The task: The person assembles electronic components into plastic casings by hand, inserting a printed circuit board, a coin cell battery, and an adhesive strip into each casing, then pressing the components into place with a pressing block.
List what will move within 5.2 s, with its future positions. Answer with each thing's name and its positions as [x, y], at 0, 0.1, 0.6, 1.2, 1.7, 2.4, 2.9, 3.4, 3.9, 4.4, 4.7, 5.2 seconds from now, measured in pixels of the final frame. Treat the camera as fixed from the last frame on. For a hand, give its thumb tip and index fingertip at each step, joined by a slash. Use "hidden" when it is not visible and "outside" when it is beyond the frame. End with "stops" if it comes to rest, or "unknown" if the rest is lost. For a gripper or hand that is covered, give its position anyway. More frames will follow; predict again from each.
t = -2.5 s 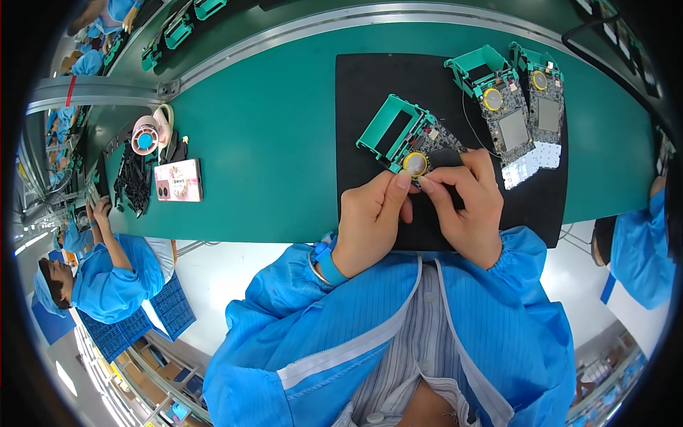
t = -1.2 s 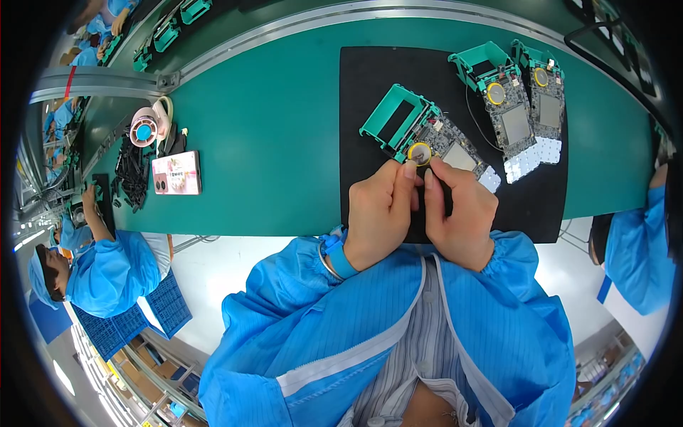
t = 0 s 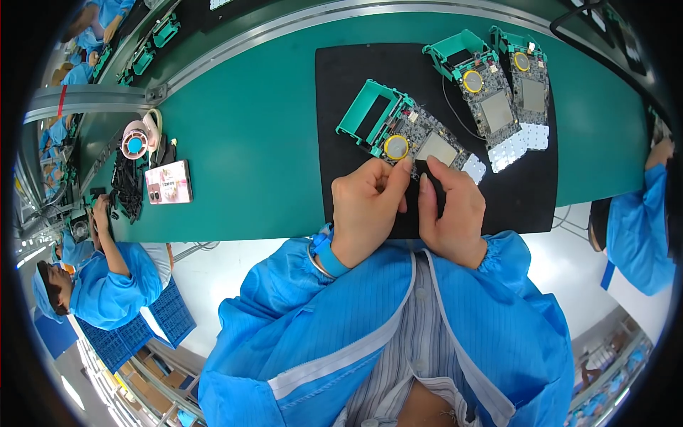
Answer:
circuit board with green casing: [414, 132] [414, 132] [414, 129] [392, 130] [396, 125] [399, 123] [397, 124] [399, 124] [348, 133] [309, 132] stops
circuit board with green casing: [487, 97] [487, 97] [487, 97] [487, 97] [487, 97] [487, 97] [487, 97] [487, 97] [487, 97] [434, 104] [416, 138] [422, 138]
circuit board with green casing: [530, 83] [530, 83] [530, 83] [530, 83] [530, 83] [530, 83] [530, 83] [530, 83] [517, 87] [505, 94] [513, 99] [513, 99]
small black pressing block: [426, 173] [427, 173] [426, 176] [467, 162] [430, 165] [423, 163] [419, 160] [431, 180] [528, 143] [512, 107] [508, 156] [456, 179]
black foam tray mat: [440, 139] [440, 139] [440, 139] [440, 139] [440, 139] [440, 139] [440, 139] [440, 139] [408, 137] [394, 145] stops
left hand: [408, 163]/[400, 186] [409, 163]/[400, 187] [409, 163]/[402, 185] [379, 142]/[372, 157] [394, 146]/[382, 161] [397, 146]/[379, 161] [394, 147]/[379, 162] [394, 151]/[379, 162] [321, 148]/[320, 147] [433, 158]/[427, 140] [418, 184]/[409, 170] [422, 178]/[407, 181]
right hand: [423, 182]/[430, 161] [423, 184]/[430, 163] [424, 187]/[430, 165] [466, 168]/[464, 147] [440, 193]/[429, 177] [420, 169]/[418, 157] [413, 164]/[413, 151] [426, 184]/[426, 171] [528, 142]/[527, 133] [513, 112]/[514, 111] [501, 156]/[508, 149] [450, 185]/[460, 164]

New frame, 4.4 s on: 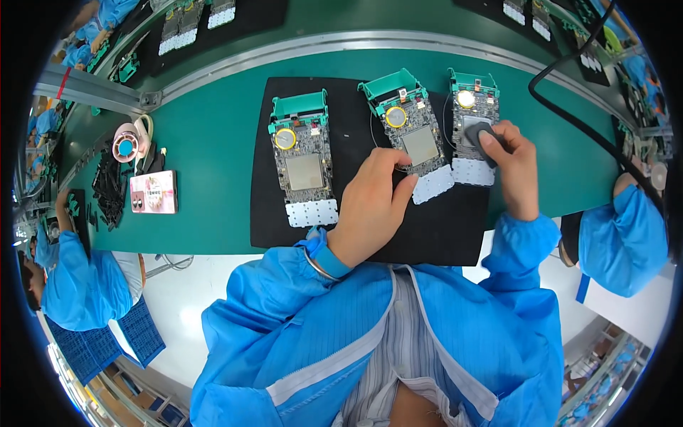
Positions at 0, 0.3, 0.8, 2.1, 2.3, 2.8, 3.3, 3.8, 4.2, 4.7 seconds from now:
circuit board with green casing: [412, 132] [395, 161] [399, 161] [416, 183] [417, 184] [421, 182] [423, 194] [428, 183] [421, 188] [432, 167]
small black pressing block: [479, 136] [474, 177] [428, 199] [438, 174] [446, 172] [428, 169] [429, 187] [440, 179] [448, 156] [434, 178]
left hand: [408, 180]/[404, 164] [394, 203]/[387, 191] [398, 198]/[384, 200] [381, 180]/[411, 138] [388, 175]/[405, 146] [388, 175]/[404, 147] [376, 181]/[406, 167] [381, 189]/[414, 144] [386, 175]/[408, 143] [385, 190]/[401, 167]
right hand: [480, 139]/[481, 139] [468, 177]/[475, 172] [422, 205]/[431, 186] [419, 180]/[427, 156] [433, 176]/[435, 148] [427, 179]/[430, 149] [429, 194]/[431, 180] [430, 213]/[428, 185] [427, 178]/[435, 174] [415, 202]/[424, 194]

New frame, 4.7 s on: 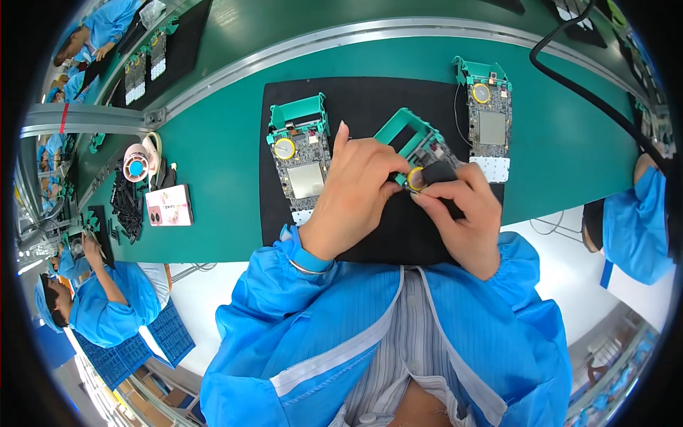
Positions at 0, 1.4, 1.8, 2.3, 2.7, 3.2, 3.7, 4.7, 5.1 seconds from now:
circuit board with green casing: [301, 162] [301, 162] [301, 162] [301, 162] [301, 162] [301, 162] [301, 162] [301, 162] [301, 148]
circuit board with green casing: [435, 163] [432, 164] [429, 165] [432, 167] [432, 165] [433, 167] [423, 174] [420, 169] [363, 161]
small black pressing block: [440, 174] [429, 202] [428, 200] [467, 193] [447, 204] [437, 207] [474, 198] [441, 198] [529, 158]
left hand: [391, 188]/[404, 165] [409, 191]/[409, 205] [407, 189]/[406, 205] [407, 189]/[407, 209] [417, 192]/[409, 211] [421, 193]/[411, 211] [406, 188]/[395, 203] [415, 191]/[400, 201] [352, 168]/[336, 151]
right hand: [421, 200]/[430, 192] [424, 210]/[429, 189] [424, 205]/[428, 184] [433, 212]/[445, 205] [433, 215]/[443, 198] [433, 216]/[440, 196] [481, 202]/[479, 188] [442, 208]/[445, 201] [524, 152]/[524, 147]

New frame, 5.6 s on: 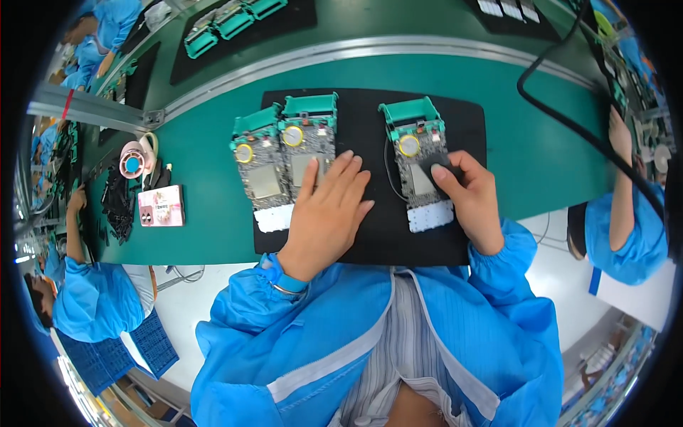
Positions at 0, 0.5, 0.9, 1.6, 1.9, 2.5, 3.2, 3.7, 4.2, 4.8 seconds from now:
circuit board with green casing: [422, 163] [420, 166] [419, 166] [418, 164] [426, 169] [430, 182] [437, 187] [436, 196] [437, 190] [429, 196]
small black pressing block: [437, 165] [449, 208] [443, 206] [439, 203] [471, 202] [445, 174] [440, 171] [445, 188] [444, 184] [440, 161]
left hand: [366, 205]/[368, 175] [414, 205]/[406, 193] [417, 201]/[407, 199] [414, 200]/[404, 198] [414, 219]/[414, 203] [408, 186]/[425, 145] [405, 180]/[418, 154] [398, 184]/[417, 170] [403, 197]/[420, 158] [402, 193]/[413, 161]
right hand: [439, 166]/[439, 162] [444, 213]/[453, 193] [438, 210]/[447, 192] [436, 206]/[443, 189] [433, 224]/[451, 191] [431, 170]/[435, 156] [438, 180]/[433, 155] [436, 187]/[440, 175] [437, 219]/[438, 191] [423, 180]/[432, 176]

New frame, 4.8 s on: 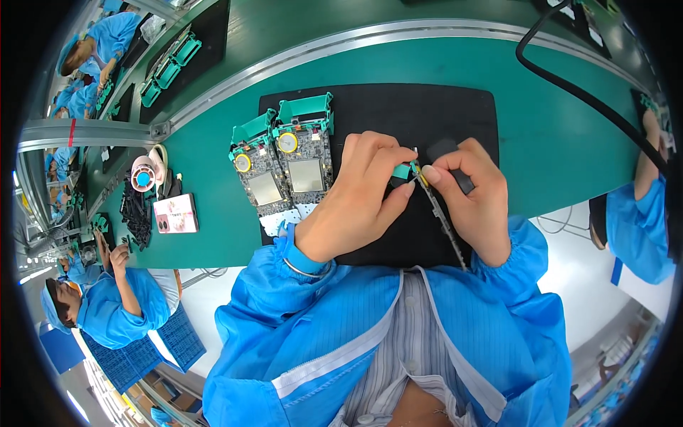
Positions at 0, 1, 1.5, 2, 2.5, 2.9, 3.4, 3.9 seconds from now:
circuit board with green casing: [431, 199] [432, 160] stops
small black pressing block: [446, 156] [446, 175] [450, 170] [448, 169] [435, 197] [432, 195] [436, 192] [461, 182]
left hand: [405, 194]/[414, 159] [395, 198]/[387, 181] [407, 191]/[410, 205] stops
right hand: [427, 178]/[438, 174] [433, 201]/[437, 195] [432, 198]/[440, 191] [429, 194]/[439, 189] [428, 201]/[435, 183] [427, 198]/[433, 183] [429, 193]/[436, 179] [436, 205]/[446, 199]

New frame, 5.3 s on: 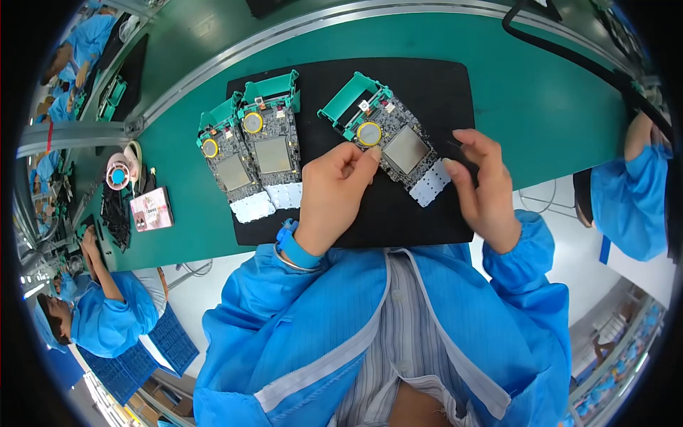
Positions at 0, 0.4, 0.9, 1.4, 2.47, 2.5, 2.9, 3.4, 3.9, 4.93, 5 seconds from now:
circuit board with green casing: [228, 159] [228, 159] [228, 159] [228, 159] [228, 159] [228, 159] [228, 159] [228, 159] [296, 134] outside outside
circuit board with green casing: [271, 141] [271, 141] [271, 141] [271, 141] [271, 141] [271, 141] [271, 141] [271, 141] [349, 134] outside outside
circuit board with green casing: [391, 135] [394, 136] [397, 133] [400, 133] [399, 134] [399, 134] [395, 131] [359, 125] [435, 144] outside outside
small black pressing block: [454, 151] [434, 167] [429, 169] [423, 170] [406, 156] [404, 157] [461, 124] [452, 142] hidden hidden hidden
black foam tray mat: [353, 148] [353, 148] [353, 148] [353, 148] [353, 148] [353, 148] [353, 148] [353, 148] [410, 157] [523, 1] outside
left hand: [379, 153]/[371, 174] [386, 153]/[377, 172] [390, 150]/[378, 169] [387, 159]/[382, 171] [382, 153]/[382, 174] [382, 153]/[382, 174] [371, 168]/[368, 166] [236, 196]/[213, 176] [296, 191]/[290, 138] [155, 81]/[162, 82] [159, 76]/[163, 79]
right hand: [447, 163]/[451, 143] [453, 171]/[442, 160] [432, 205]/[424, 195] [422, 179]/[422, 169] [403, 161]/[404, 140] [402, 162]/[402, 142] [460, 124]/[461, 113] [450, 140]/[454, 132] [506, 257]/[505, 253] [583, 33]/[591, 34] [565, 40]/[570, 37]

